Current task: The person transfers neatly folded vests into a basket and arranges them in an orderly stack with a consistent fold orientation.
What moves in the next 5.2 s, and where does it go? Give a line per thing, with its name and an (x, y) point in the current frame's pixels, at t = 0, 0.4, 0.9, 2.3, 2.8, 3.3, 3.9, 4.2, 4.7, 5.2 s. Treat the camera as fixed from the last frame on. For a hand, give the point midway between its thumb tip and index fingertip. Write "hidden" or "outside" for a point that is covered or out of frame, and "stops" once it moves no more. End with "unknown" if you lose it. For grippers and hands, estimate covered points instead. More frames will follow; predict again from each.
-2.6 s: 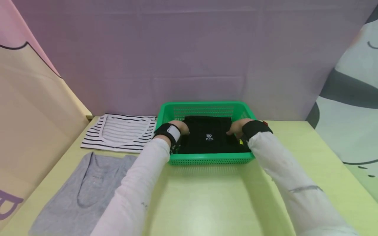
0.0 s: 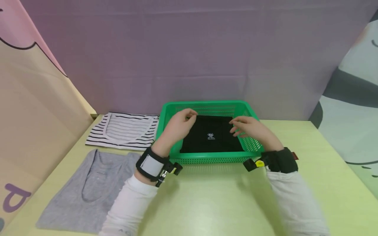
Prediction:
left hand: (198, 115) (197, 123) (196, 128) (192, 131) (186, 136) (168, 142) (139, 145) (128, 145) (117, 153) (108, 155)
right hand: (232, 122) (235, 125) (236, 126) (221, 136) (214, 140) (208, 145) (198, 152) (190, 156) (169, 168) (151, 169)

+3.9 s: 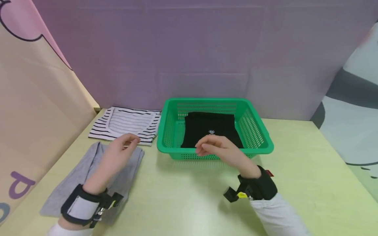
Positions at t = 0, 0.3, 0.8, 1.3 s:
left hand: (140, 139) (130, 139) (119, 146) (110, 148)
right hand: (199, 148) (190, 151) (169, 163) (152, 163)

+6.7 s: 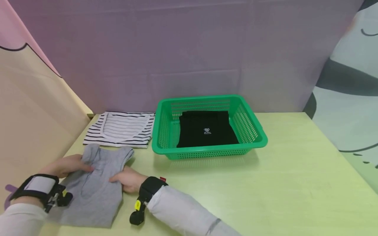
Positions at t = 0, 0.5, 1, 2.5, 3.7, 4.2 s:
folded gray vest: (93, 186) (93, 184) (93, 185) (88, 173) (113, 150) (133, 142)
right hand: (108, 175) (110, 174) (112, 173) (111, 163) (137, 140) (155, 129)

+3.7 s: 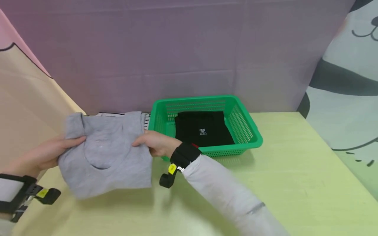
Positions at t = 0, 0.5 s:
folded gray vest: (106, 153) (127, 144)
right hand: (132, 142) (149, 131)

